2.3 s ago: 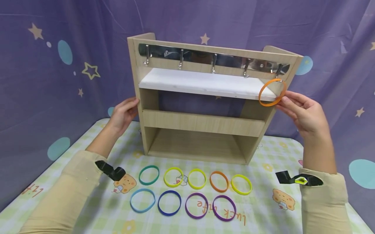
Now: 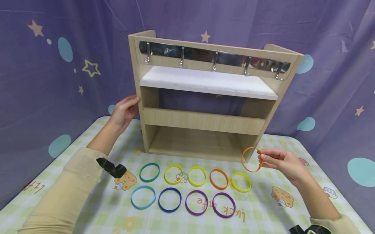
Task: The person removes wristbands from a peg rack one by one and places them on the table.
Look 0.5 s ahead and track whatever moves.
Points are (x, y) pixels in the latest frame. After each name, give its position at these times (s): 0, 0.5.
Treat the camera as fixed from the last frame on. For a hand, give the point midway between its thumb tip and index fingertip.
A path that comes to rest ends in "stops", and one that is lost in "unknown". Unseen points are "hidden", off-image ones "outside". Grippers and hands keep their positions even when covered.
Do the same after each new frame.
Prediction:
orange wristband: (252, 159) (248, 185)
right hand: (255, 156) (249, 178)

